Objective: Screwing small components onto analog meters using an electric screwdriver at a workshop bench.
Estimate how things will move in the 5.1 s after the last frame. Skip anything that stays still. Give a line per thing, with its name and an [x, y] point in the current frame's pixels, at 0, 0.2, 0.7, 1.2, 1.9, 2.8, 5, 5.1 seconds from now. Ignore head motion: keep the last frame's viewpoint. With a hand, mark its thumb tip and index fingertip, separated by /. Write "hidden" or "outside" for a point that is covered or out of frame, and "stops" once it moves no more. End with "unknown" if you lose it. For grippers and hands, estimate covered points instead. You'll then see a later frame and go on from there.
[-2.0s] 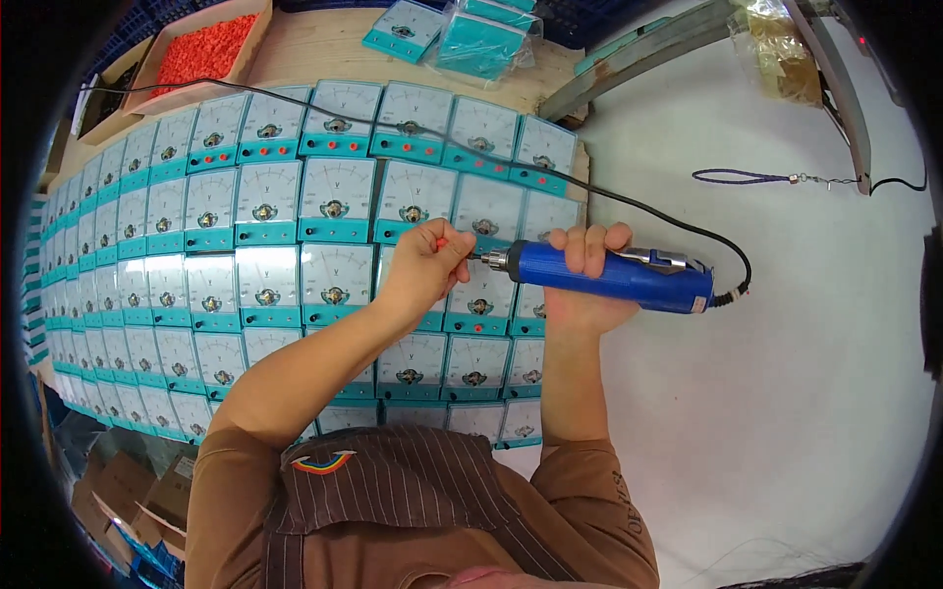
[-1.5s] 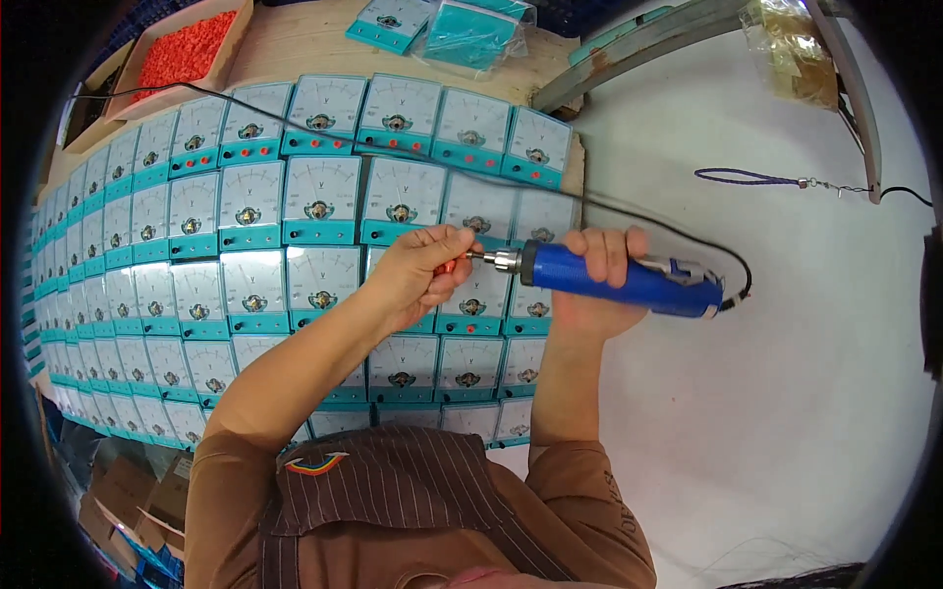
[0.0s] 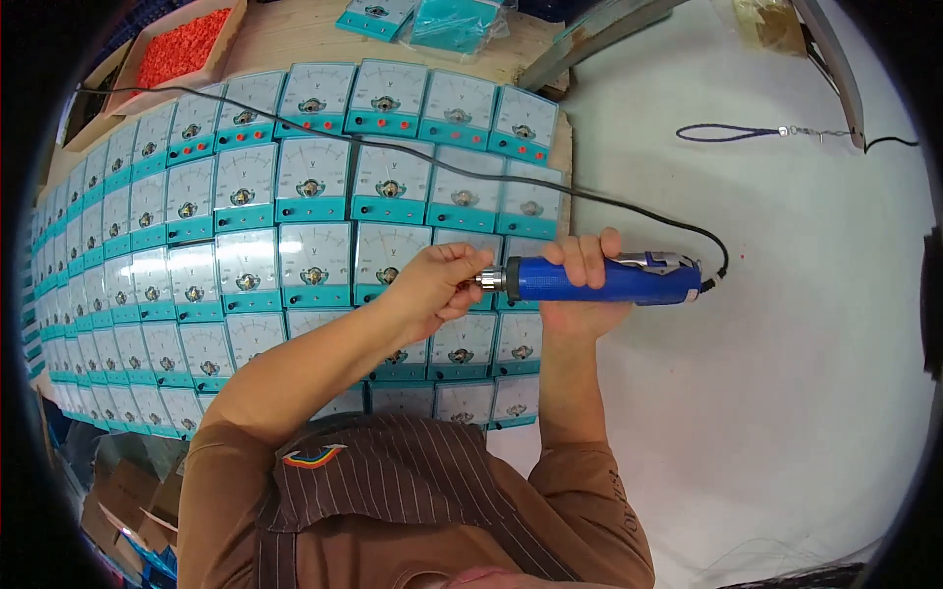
blue electric screwdriver: [601, 280] [615, 297] [641, 290] [628, 260] [617, 304] [613, 254] [548, 235] [531, 240]
left hand: [483, 246]/[476, 265] [468, 243]/[464, 262] [445, 257]/[459, 263] [445, 273]/[452, 286] [480, 264]/[487, 279] [438, 272]/[437, 283] [397, 266]/[407, 281] [401, 268]/[407, 284]
right hand: [640, 260]/[616, 255] [658, 285]/[634, 271] [676, 301]/[645, 254] [657, 260]/[624, 227] [663, 285]/[635, 282] [644, 251]/[611, 222] [589, 231]/[543, 194] [570, 242]/[514, 200]

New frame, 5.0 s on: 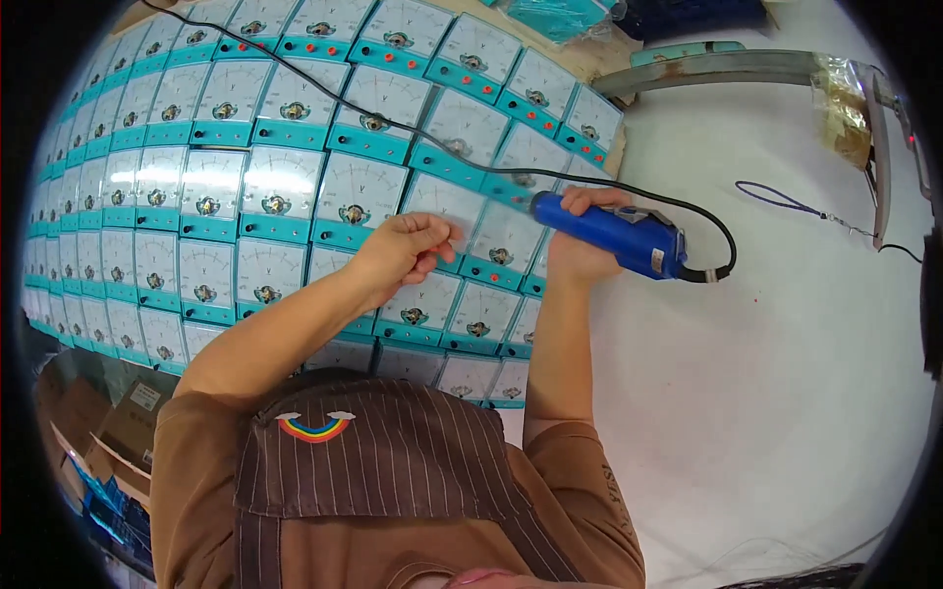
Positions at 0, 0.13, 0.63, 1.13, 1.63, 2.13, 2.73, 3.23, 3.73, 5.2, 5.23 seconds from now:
blue electric screwdriver: [607, 234] [595, 235] [606, 259] [575, 207] [606, 208] [571, 204] [572, 181] [508, 235] [503, 228] [486, 159] [488, 150]
handful of small red caps: [429, 255] [425, 253] [411, 245] [398, 238] hidden hidden hidden [359, 232] [349, 227] [326, 223] [326, 220]
left hand: [448, 224]/[454, 242] [454, 227]/[455, 245] [452, 211]/[454, 228] [413, 208]/[427, 220] [418, 202]/[414, 217] [391, 195]/[406, 208] [383, 201]/[400, 212] [364, 196]/[383, 201] [354, 186]/[373, 193] [341, 187]/[352, 190] [336, 185]/[350, 183]
right hand: [643, 241]/[613, 196] [631, 247]/[588, 193] [652, 247]/[624, 230] [620, 213]/[567, 167] [658, 211]/[613, 167] [618, 207]/[568, 150] [620, 177]/[574, 136] [599, 228]/[513, 191] [600, 227]/[508, 179] [544, 127]/[472, 107] [547, 122]/[470, 97]

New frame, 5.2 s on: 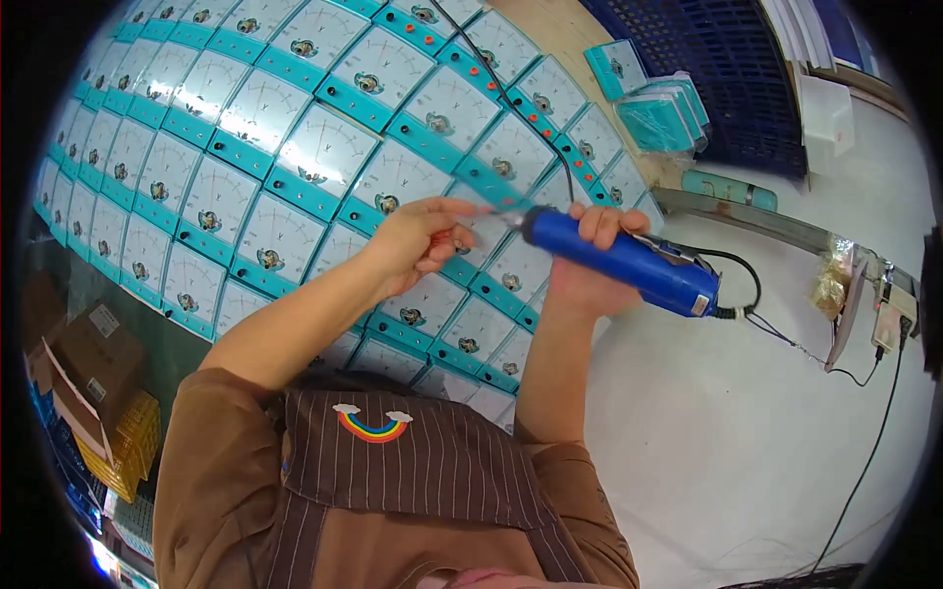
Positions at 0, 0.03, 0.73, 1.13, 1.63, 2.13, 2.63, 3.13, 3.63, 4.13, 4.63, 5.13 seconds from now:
blue electric screwdriver: [619, 262] [622, 257] [612, 223] [584, 223] [533, 175] [582, 205] [540, 153] [533, 143] [530, 134] [402, 98] [485, 138] [462, 86]
handful of small red caps: [435, 243] [435, 241] [415, 234] [402, 230] hidden hidden hidden hidden [352, 203] hidden hidden hidden
left hand: [462, 218]/[470, 224] [457, 214]/[468, 217] [446, 220]/[452, 230] [420, 202]/[426, 220] [413, 216]/[423, 233] [402, 184]/[404, 202] [398, 202]/[412, 212] [395, 190]/[398, 210] [355, 156]/[374, 168] [364, 176]/[385, 189] [339, 165]/[345, 181] [325, 141]/[339, 153]
right hand: [659, 255]/[630, 227] [661, 252]/[631, 218] [652, 226]/[618, 184] [631, 203]/[600, 189] [591, 174]/[519, 133] [644, 184]/[599, 164] [604, 152]/[527, 101] [597, 131]/[521, 98] [615, 126]/[522, 70] [448, 66]/[375, 62] [552, 96]/[483, 87] [549, 39]/[440, 27]

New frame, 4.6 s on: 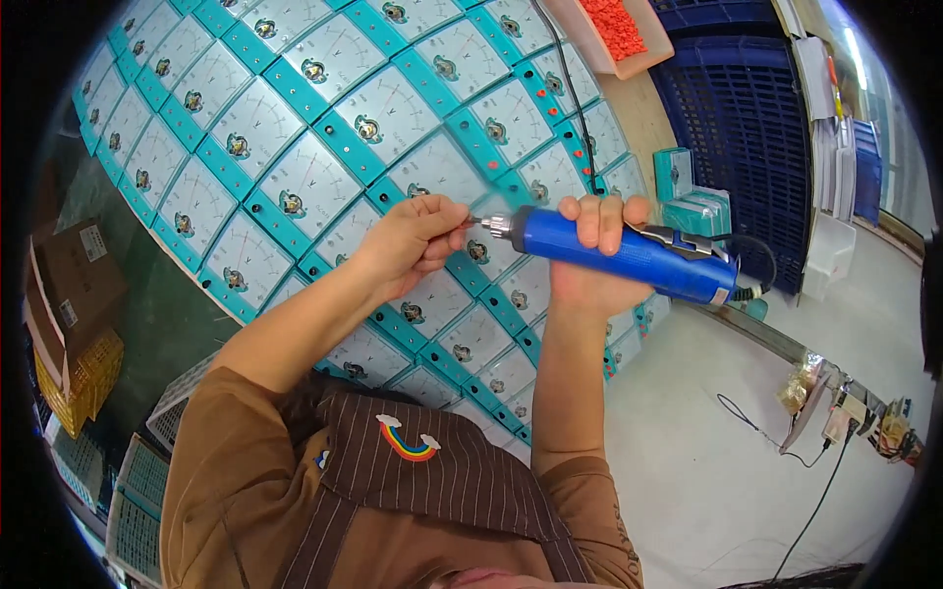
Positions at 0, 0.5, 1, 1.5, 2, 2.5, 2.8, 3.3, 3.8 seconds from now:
blue electric screwdriver: [622, 253] [626, 212] [578, 154] [624, 227] [532, 264] [450, 270] [554, 306] [523, 280] [527, 279]
left hand: [460, 206]/[462, 224] [458, 180]/[464, 195] [449, 198]/[454, 212] [415, 204]/[414, 224] [388, 275]/[402, 286] [383, 285]/[390, 295] [379, 257]/[388, 273] [379, 277]/[398, 280] [381, 280]/[388, 285]
right hand: [673, 237]/[641, 221] [692, 200]/[640, 166] [630, 157]/[552, 112] [682, 211]/[649, 182] [599, 262]/[518, 209] [463, 242]/[411, 212] [613, 280]/[567, 276] [582, 284]/[512, 228] [581, 280]/[508, 215]

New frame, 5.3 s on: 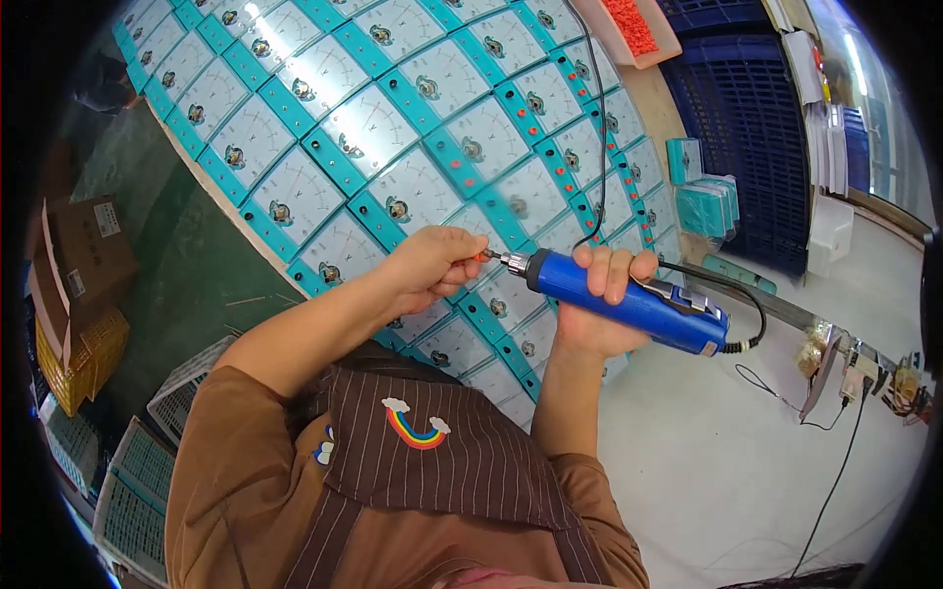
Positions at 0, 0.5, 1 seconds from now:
blue electric screwdriver: [625, 300] [607, 269] [597, 259]
left hand: [484, 238]/[482, 258] [455, 237]/[466, 249] [465, 243]/[471, 258]
right hand: [683, 298]/[643, 276] [654, 281]/[608, 232] [638, 259]/[595, 224]

